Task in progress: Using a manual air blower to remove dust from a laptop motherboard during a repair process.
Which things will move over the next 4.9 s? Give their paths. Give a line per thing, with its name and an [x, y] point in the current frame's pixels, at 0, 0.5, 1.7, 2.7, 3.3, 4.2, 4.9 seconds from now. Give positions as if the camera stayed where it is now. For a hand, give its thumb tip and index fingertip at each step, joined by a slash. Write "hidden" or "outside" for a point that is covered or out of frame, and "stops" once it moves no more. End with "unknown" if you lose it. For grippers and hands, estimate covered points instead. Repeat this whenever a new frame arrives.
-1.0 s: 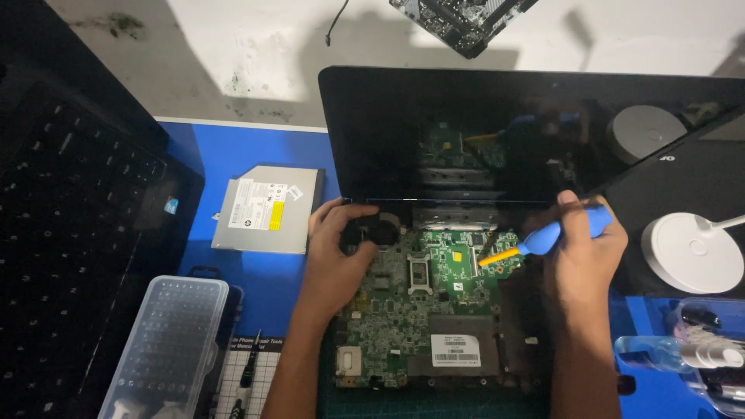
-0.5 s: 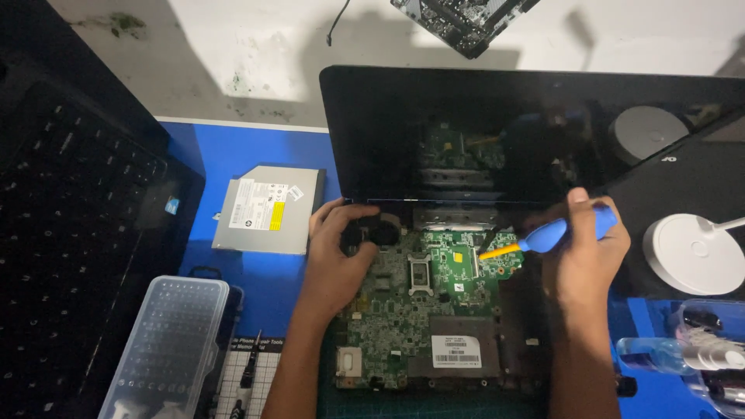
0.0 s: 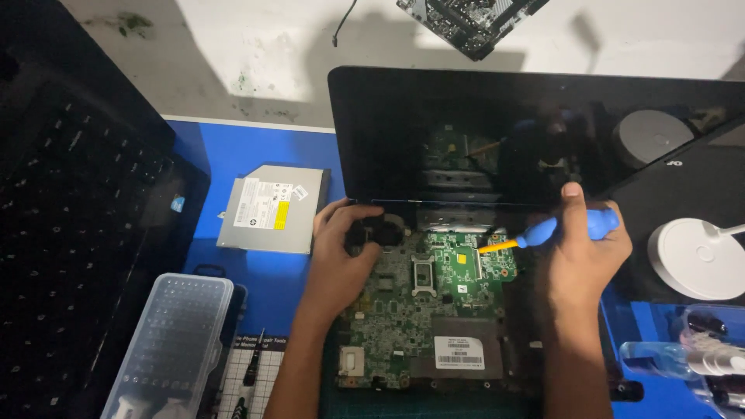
blue air blower with yellow nozzle: [561, 229] [549, 218] [507, 223] [496, 238] [499, 247] [531, 249] [542, 252]
right hand: [573, 186]/[579, 231] [556, 193]/[569, 188] [513, 204]/[518, 204] [492, 207]/[495, 216] [486, 211]/[488, 221] [516, 217]/[521, 226] [531, 222]/[534, 225]

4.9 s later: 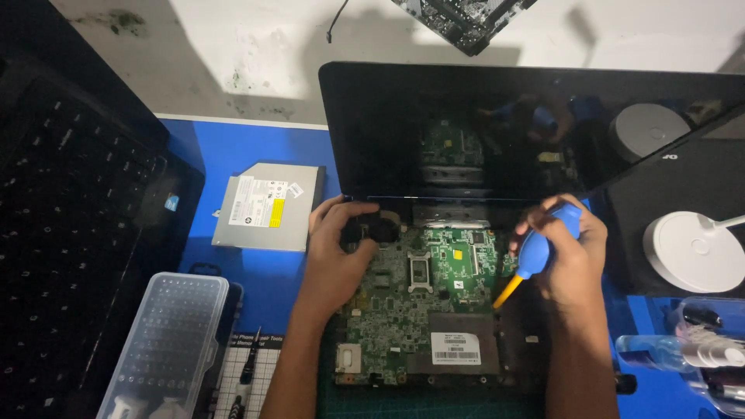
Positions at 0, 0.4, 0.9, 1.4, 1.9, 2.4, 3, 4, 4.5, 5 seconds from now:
blue air blower with yellow nozzle: [540, 247] [515, 256] [500, 261] [491, 257] [463, 253] [474, 241] [484, 229] [451, 259] [439, 268] [433, 272]
right hand: [529, 218]/[532, 220] [497, 233]/[496, 231] [476, 238]/[480, 244] [469, 234]/[471, 239] [449, 222]/[460, 238] [468, 210]/[469, 225] [479, 197]/[484, 207] [434, 234]/[438, 238] [414, 245]/[417, 251] [413, 248]/[419, 248]

